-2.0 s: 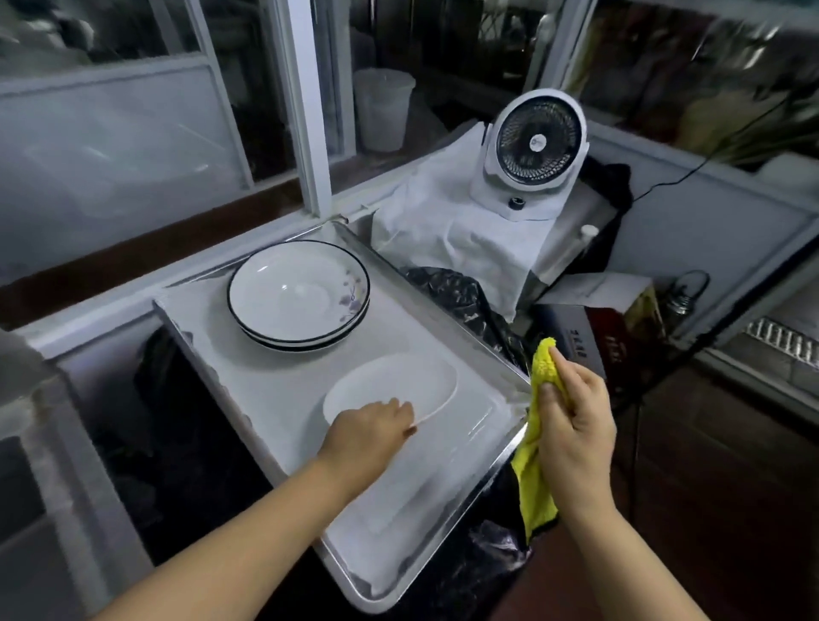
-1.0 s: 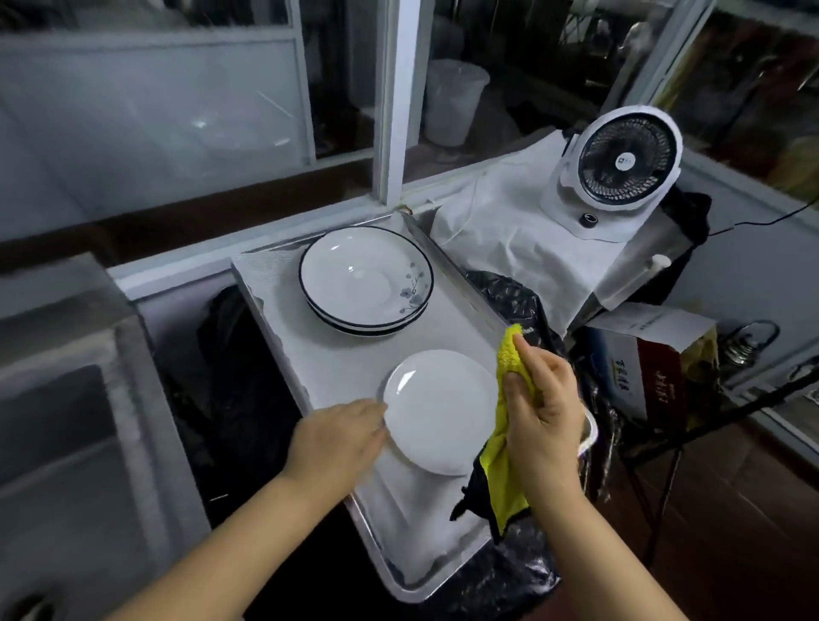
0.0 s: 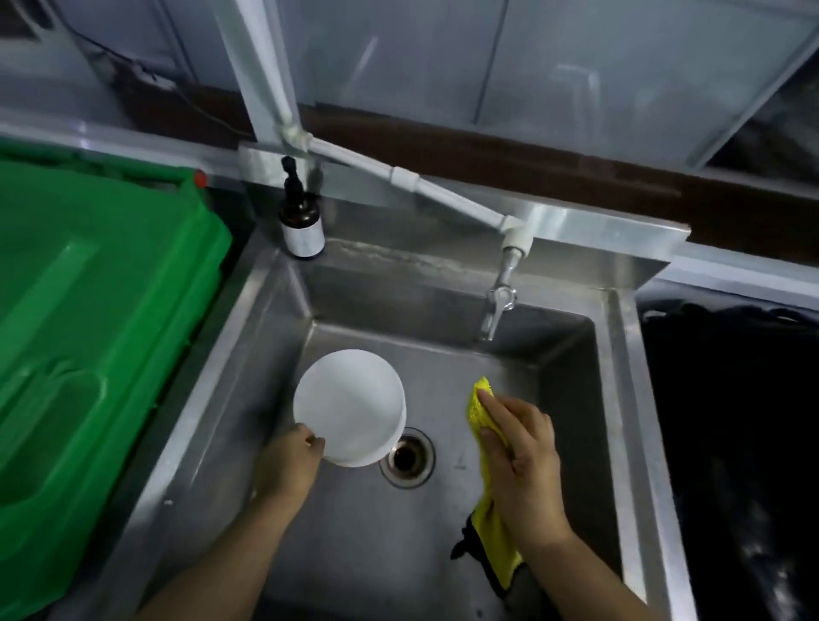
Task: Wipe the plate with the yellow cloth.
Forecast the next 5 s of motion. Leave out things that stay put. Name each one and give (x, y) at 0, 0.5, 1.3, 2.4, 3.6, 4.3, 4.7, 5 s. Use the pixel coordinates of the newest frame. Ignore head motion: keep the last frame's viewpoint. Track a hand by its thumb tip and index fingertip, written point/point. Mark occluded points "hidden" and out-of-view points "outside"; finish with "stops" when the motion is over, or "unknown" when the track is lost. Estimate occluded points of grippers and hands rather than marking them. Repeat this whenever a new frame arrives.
yellow cloth with black trim: (490, 493) (437, 471) (443, 474) (565, 501) hidden hidden hidden hidden
plain white plate: (349, 403) (349, 402) (350, 403) (381, 352) (370, 158) hidden hidden hidden
left hand: (318, 434)/(314, 444) (311, 425)/(303, 436) (313, 426)/(313, 419) (281, 357)/(309, 350) unknown
right hand: (484, 430)/(482, 389) (438, 421)/(435, 388) (444, 429)/(441, 395) (538, 424)/(543, 370) unknown

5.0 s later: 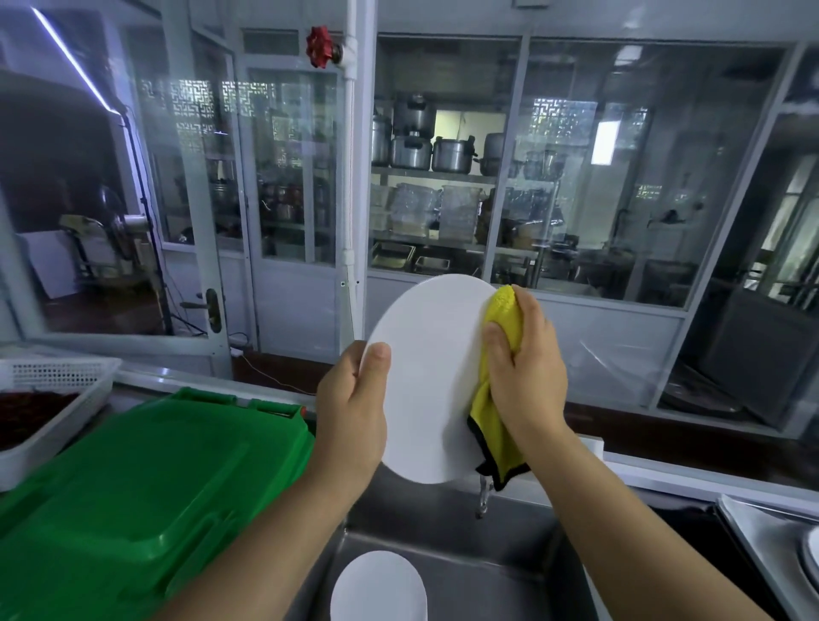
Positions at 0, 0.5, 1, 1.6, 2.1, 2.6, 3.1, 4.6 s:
yellow cloth with black trim: (493, 391) (539, 356) (530, 381) (522, 384) (511, 425) (556, 364) (513, 387) (501, 435)
plain white plate: (435, 379) (451, 408) (442, 360) (471, 361) (443, 355) (447, 385) (441, 376) (446, 364)
left hand: (383, 338)/(400, 359) (434, 324)/(422, 362) (379, 304)/(406, 329) (395, 311)/(427, 322) (369, 309)/(390, 324) (397, 316)/(414, 360) (378, 312)/(406, 340) (400, 338)/(406, 339)
right hand: (498, 321)/(520, 285) (463, 326)/(472, 280) (503, 365)/(522, 318) (428, 352)/(437, 298) (449, 436)/(435, 395) (473, 343)/(480, 291) (492, 319)/(502, 271) (473, 413)/(491, 359)

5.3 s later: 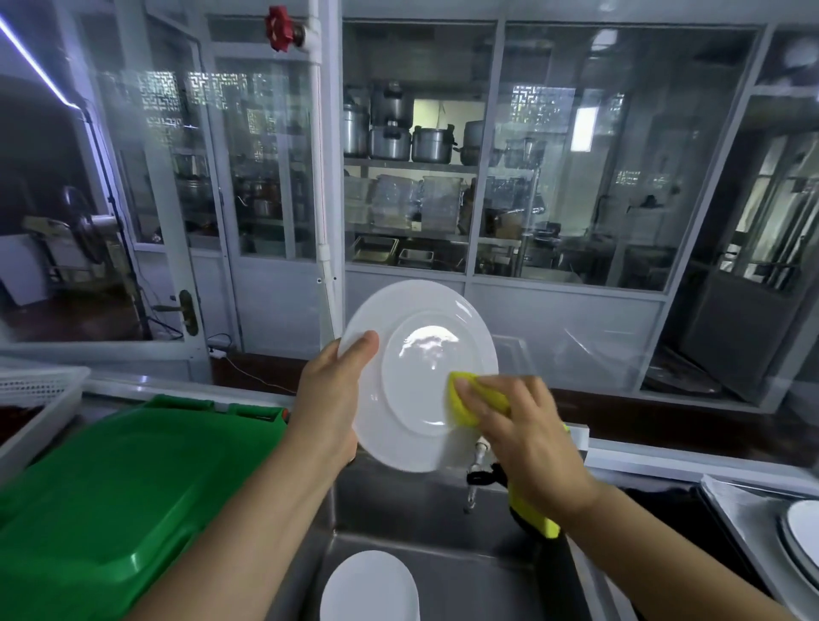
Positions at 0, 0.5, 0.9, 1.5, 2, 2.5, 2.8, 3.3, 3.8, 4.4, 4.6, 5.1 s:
yellow cloth with black trim: (493, 429) (493, 411) (497, 410) (495, 422) (529, 422) (526, 404) (511, 422) (533, 396) (503, 425) (506, 422) (512, 436) (516, 413)
plain white plate: (418, 375) (438, 385) (442, 411) (436, 381) (447, 407) (448, 383) (449, 348) (453, 399) (426, 338) (455, 345) (443, 341) (456, 375)
left hand: (374, 332)/(380, 330) (397, 335)/(403, 336) (419, 366)/(428, 365) (417, 351)/(426, 348) (435, 379)/(429, 356) (435, 345)/(426, 333) (437, 363)/(421, 325) (440, 355)/(436, 343) (364, 299)/(379, 300) (401, 328)/(435, 340) (386, 325)/(410, 328) (413, 334)/(429, 339)
right hand: (480, 415)/(462, 375) (433, 407)/(416, 372) (470, 351)/(460, 307) (500, 347)/(504, 317) (487, 368)/(510, 314) (485, 334)/(505, 281) (508, 348)/(538, 311) (469, 336)/(471, 279) (502, 370)/(509, 325) (435, 413)/(423, 375) (486, 425)/(467, 390) (480, 347)/(476, 299)

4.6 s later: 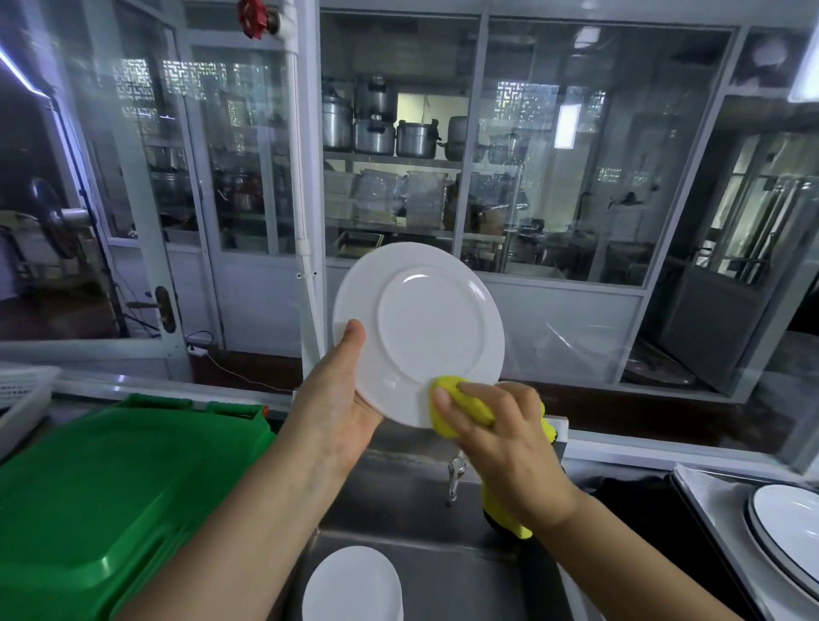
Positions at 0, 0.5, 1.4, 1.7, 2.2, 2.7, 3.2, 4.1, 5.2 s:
yellow cloth with black trim: (486, 429) (489, 405) (463, 446) (573, 569) outside outside outside outside outside
plain white plate: (418, 334) (430, 368) (394, 402) (436, 451) (698, 599) outside outside outside outside
left hand: (359, 319)/(385, 321) (386, 328)/(402, 332) (338, 360)/(347, 360) (380, 403)/(391, 400) (695, 553)/(700, 547) outside outside outside outside
right hand: (461, 418)/(442, 383) (453, 340)/(451, 292) (455, 376)/(451, 336) (566, 482)/(570, 438) outside outside outside outside outside

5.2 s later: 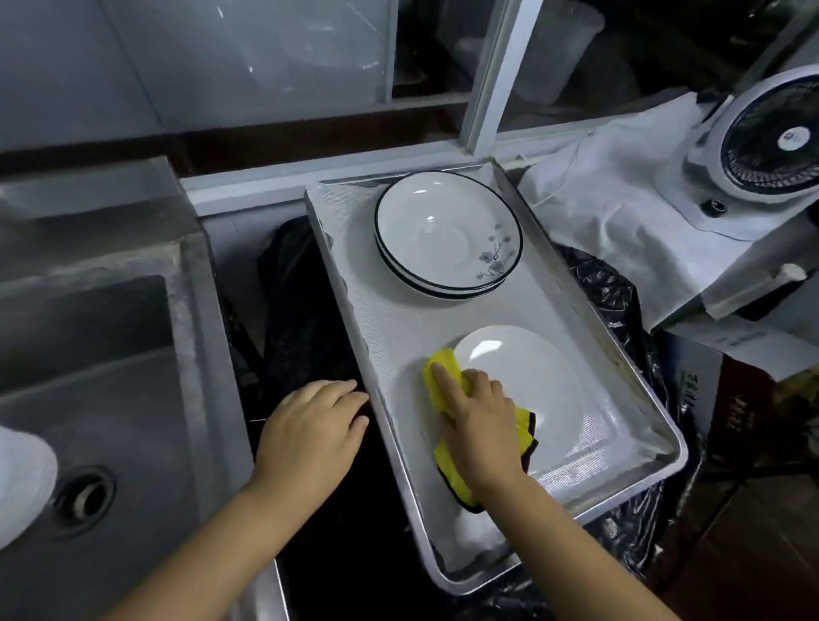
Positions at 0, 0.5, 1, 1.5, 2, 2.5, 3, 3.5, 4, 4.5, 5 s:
yellow cloth with black trim: (467, 429) (64, 436) outside outside outside outside outside hidden hidden hidden hidden
plain white plate: (18, 484) (18, 484) (18, 484) outside outside outside outside hidden hidden hidden hidden
left hand: (362, 416)/(362, 405) outside outside outside outside outside outside unknown
right hand: (443, 428)/(438, 371) (78, 428)/(29, 343) outside outside outside outside outside unknown

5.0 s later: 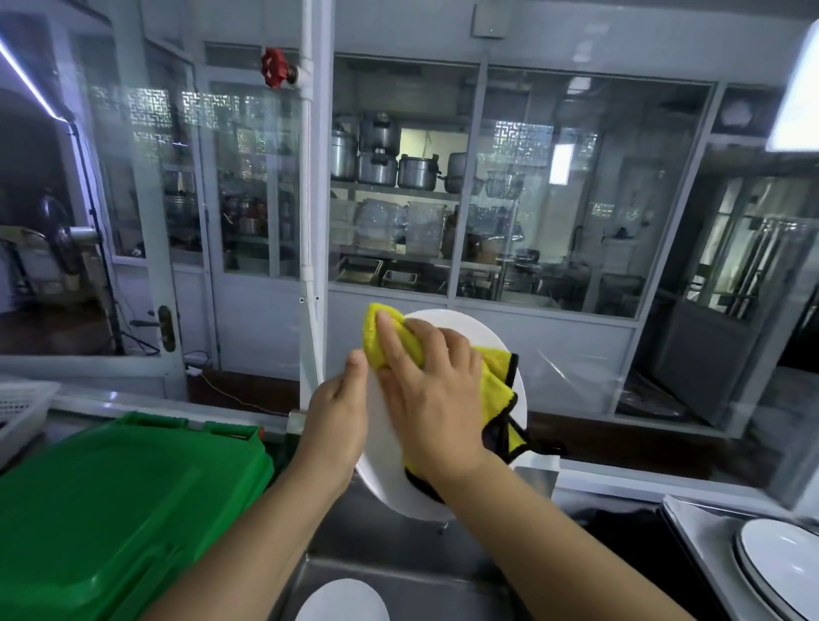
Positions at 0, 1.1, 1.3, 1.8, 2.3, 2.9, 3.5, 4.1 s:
yellow cloth with black trim: (467, 378) (485, 374) (488, 363) (486, 376) (495, 370) (471, 402) (485, 425) (508, 369)
plain white plate: (438, 414) (440, 430) (437, 391) (428, 401) (433, 389) (430, 371) (411, 351) (452, 406)
left hand: (354, 341)/(386, 381) (410, 353)/(416, 383) (399, 334)/(409, 363) (401, 352)/(411, 362) (381, 336)/(404, 360) (355, 316)/(389, 338) (323, 313)/(349, 332) (366, 343)/(405, 367)
right hand: (387, 355)/(388, 312) (420, 332)/(430, 292) (457, 301)/(475, 261) (460, 322)/(479, 279) (462, 312)/(477, 268) (398, 377)/(404, 319) (437, 427)/(415, 388) (432, 356)/(428, 307)

